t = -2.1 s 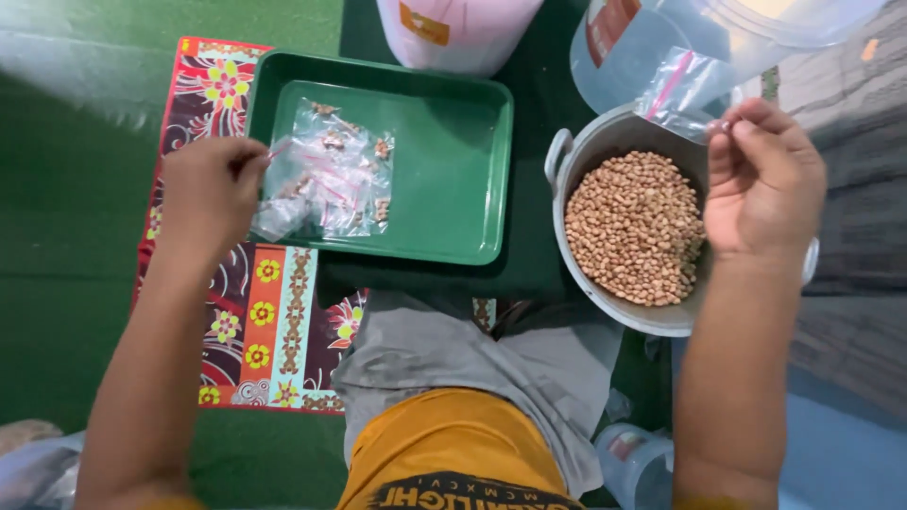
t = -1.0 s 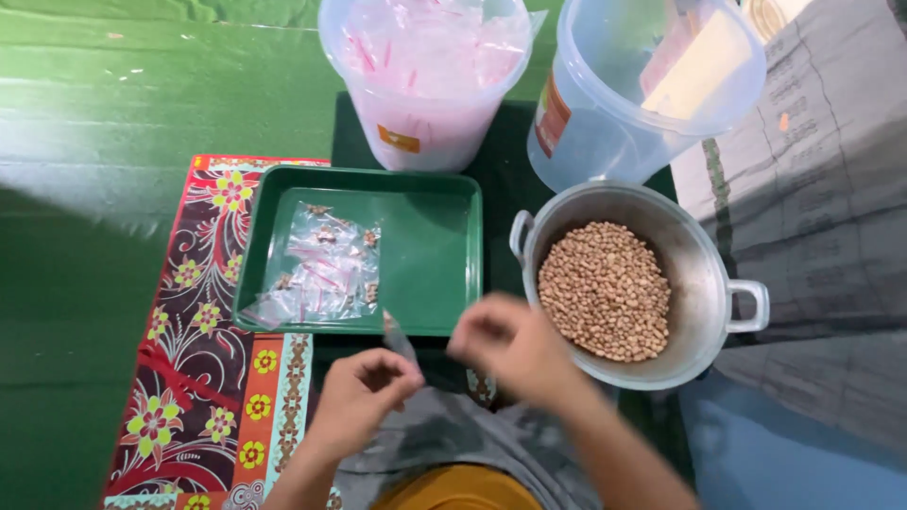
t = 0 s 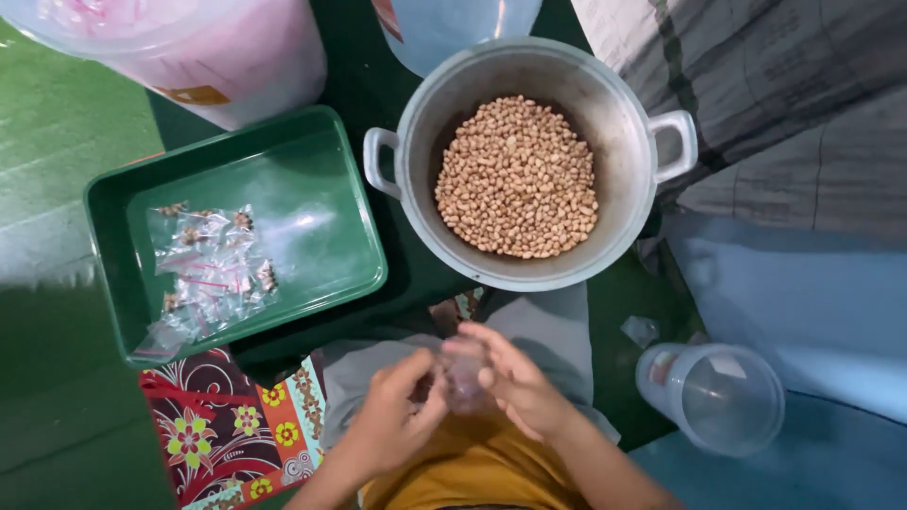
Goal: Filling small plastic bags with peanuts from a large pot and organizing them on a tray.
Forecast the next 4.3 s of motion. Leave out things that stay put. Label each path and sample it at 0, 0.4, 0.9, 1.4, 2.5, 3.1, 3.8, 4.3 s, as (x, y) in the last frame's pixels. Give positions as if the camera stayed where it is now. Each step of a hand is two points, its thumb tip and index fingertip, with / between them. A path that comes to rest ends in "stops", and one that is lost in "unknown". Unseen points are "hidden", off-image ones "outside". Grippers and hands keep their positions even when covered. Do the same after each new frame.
small zip bag of peanuts: (462, 377) (499, 323) (557, 145) (462, 52) hidden hidden hidden hidden
small zip bag of peanuts: hidden hidden hidden (197, 302) (215, 266) (402, 295) (434, 345) (428, 342)
left hand: (444, 390)/(441, 386) (438, 364)/(433, 360) (271, 342)/(258, 332) (213, 315)/(193, 293) (206, 295)/(189, 298) (379, 325)/(376, 318) (412, 364)/(412, 353) (409, 354)/(411, 365)
right hand: (477, 378)/(462, 332) (562, 332)/(546, 315) (594, 134)/(593, 112) (527, 67)/(519, 43) (402, 388)/(390, 377) (416, 359)/(423, 343) (447, 359)/(450, 345) (447, 354)/(453, 360)

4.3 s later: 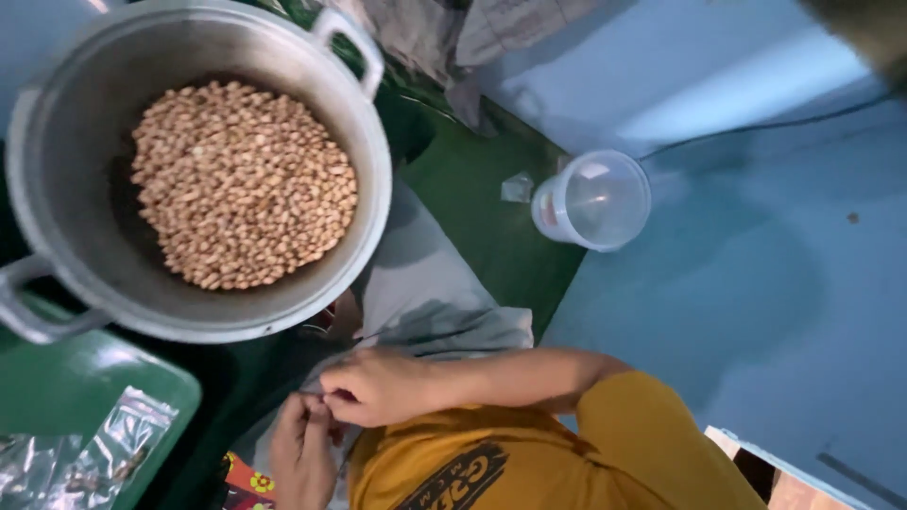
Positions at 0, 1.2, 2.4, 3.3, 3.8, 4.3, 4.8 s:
small zip bag of peanuts: (317, 392) (233, 153) (298, 64) hidden hidden hidden hidden
small zip bag of peanuts: (128, 439) (128, 439) (112, 424) (43, 437) (164, 458) (233, 405) (284, 369)
left hand: (317, 408)/(327, 415) outside (82, 472)/(36, 462) (6, 483)/(13, 466) (124, 485)/(113, 474) (230, 434)/(199, 418) (275, 416)/(270, 408)
right hand: (332, 401)/(344, 400) (254, 128)/(246, 116) (322, 36)/(307, 22) unknown

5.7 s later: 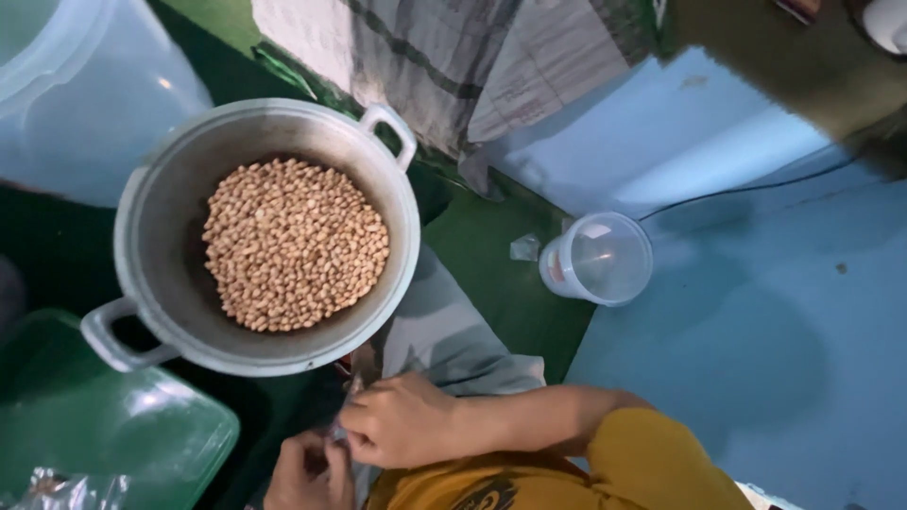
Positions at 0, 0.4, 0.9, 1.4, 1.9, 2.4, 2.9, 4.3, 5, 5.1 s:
small zip bag of peanuts: (347, 411) (352, 431) (355, 277) (279, 235) (317, 214) (229, 208) outside hidden hidden hidden
small zip bag of peanuts: hidden hidden hidden hidden hidden outside outside (352, 411) (369, 432) (369, 422)
left hand: (331, 447)/(326, 451) (337, 453)/(328, 445) (258, 477)/(235, 468) outside outside outside outside (358, 436)/(364, 433) (351, 455)/(342, 465) (348, 460)/(335, 460)
right hand: (353, 433)/(365, 424) (371, 420)/(349, 396) (399, 272)/(394, 254) (289, 212)/(267, 198) (317, 186)/(316, 170) (265, 195)/(240, 187) outside (363, 422)/(375, 415) (403, 404)/(393, 400) (406, 391)/(394, 382)

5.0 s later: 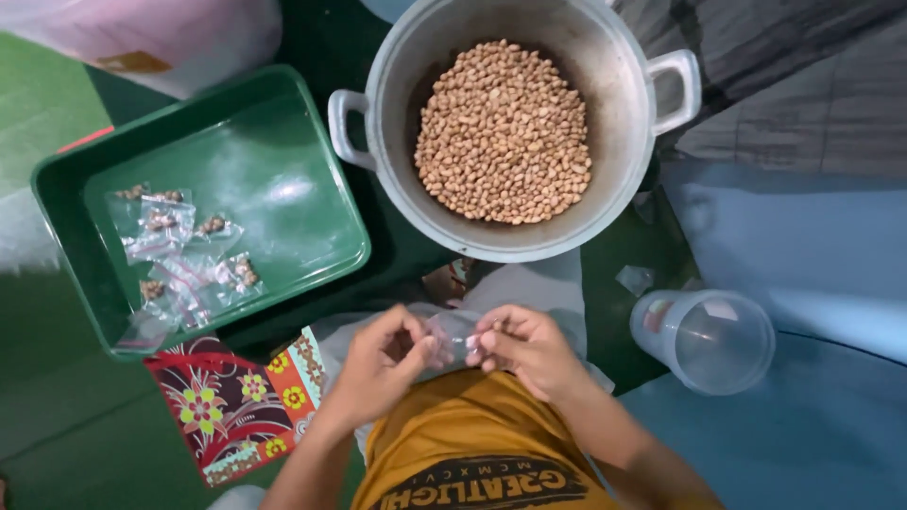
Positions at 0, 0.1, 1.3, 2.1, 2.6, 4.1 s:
small zip bag of peanuts: (130, 204) (130, 204) (139, 226) (390, 323) (425, 321) (535, 93)
left hand: (433, 347)/(422, 349) (430, 349)/(420, 341) (143, 254)/(137, 245) (397, 341)/(389, 338) (413, 326)/(414, 336) (338, 336)/(329, 332)
right hand: (488, 337)/(481, 327) (506, 330)/(499, 314) (559, 258)/(549, 244) (392, 341)/(393, 341) (436, 326)/(457, 343) (567, 88)/(568, 74)

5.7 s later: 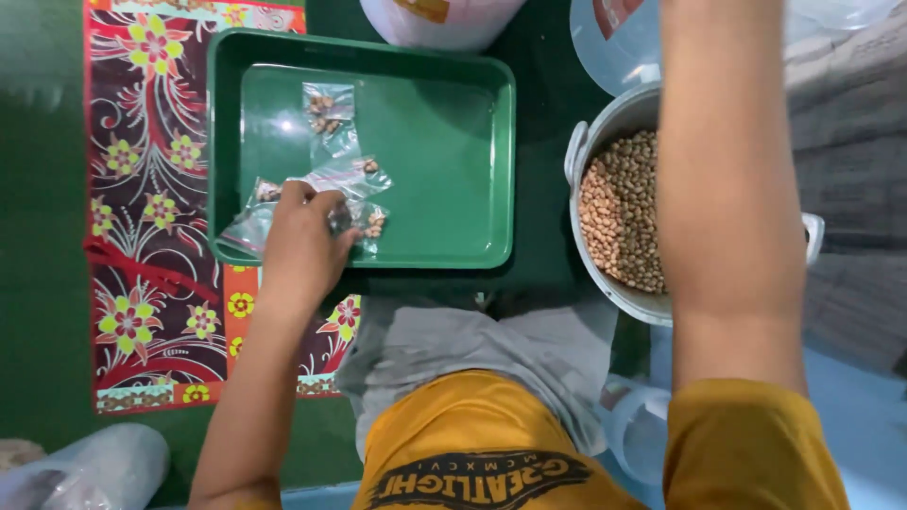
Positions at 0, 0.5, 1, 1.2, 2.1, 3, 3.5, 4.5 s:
small zip bag of peanuts: (354, 220) (331, 196) (477, 309) (493, 324) (521, 326) (517, 329) (509, 338) (726, 211)
small zip bag of peanuts: (327, 108) (327, 108) (327, 108) (327, 108) (327, 108) (327, 108) (327, 108) (330, 86)
left hand: (353, 234)/(341, 203) (337, 206)/(345, 216) (465, 327)/(466, 303) (471, 329)/(474, 324) (519, 340)/(517, 334) (502, 349)/(506, 347) (500, 354)/(496, 353) (312, 106)/(321, 78)

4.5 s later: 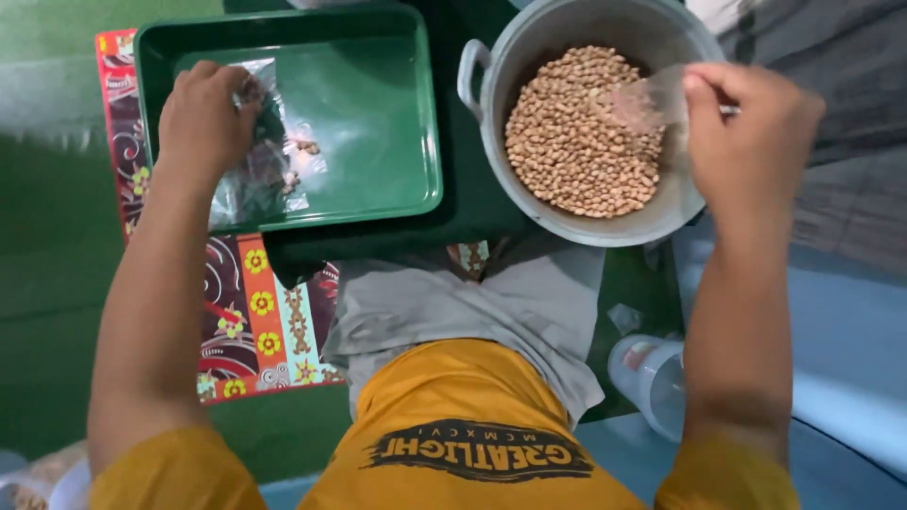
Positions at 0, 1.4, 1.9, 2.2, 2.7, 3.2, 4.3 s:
small zip bag of peanuts: (255, 85) (434, 241) (462, 276) (446, 278) (441, 305) (449, 307) (611, 209)
left hand: (244, 108)/(244, 79) (405, 233)/(407, 228) (446, 281)/(465, 270) (423, 274)/(432, 260) (434, 314)/(429, 307) (444, 316)/(433, 317) (463, 312)/(459, 293)
right hand: (695, 89)/(695, 74) (460, 241)/(457, 221) (448, 285)/(442, 249) (438, 295)/(454, 252) (438, 308)/(443, 310) (457, 309)/(463, 315) (645, 223)/(643, 212)

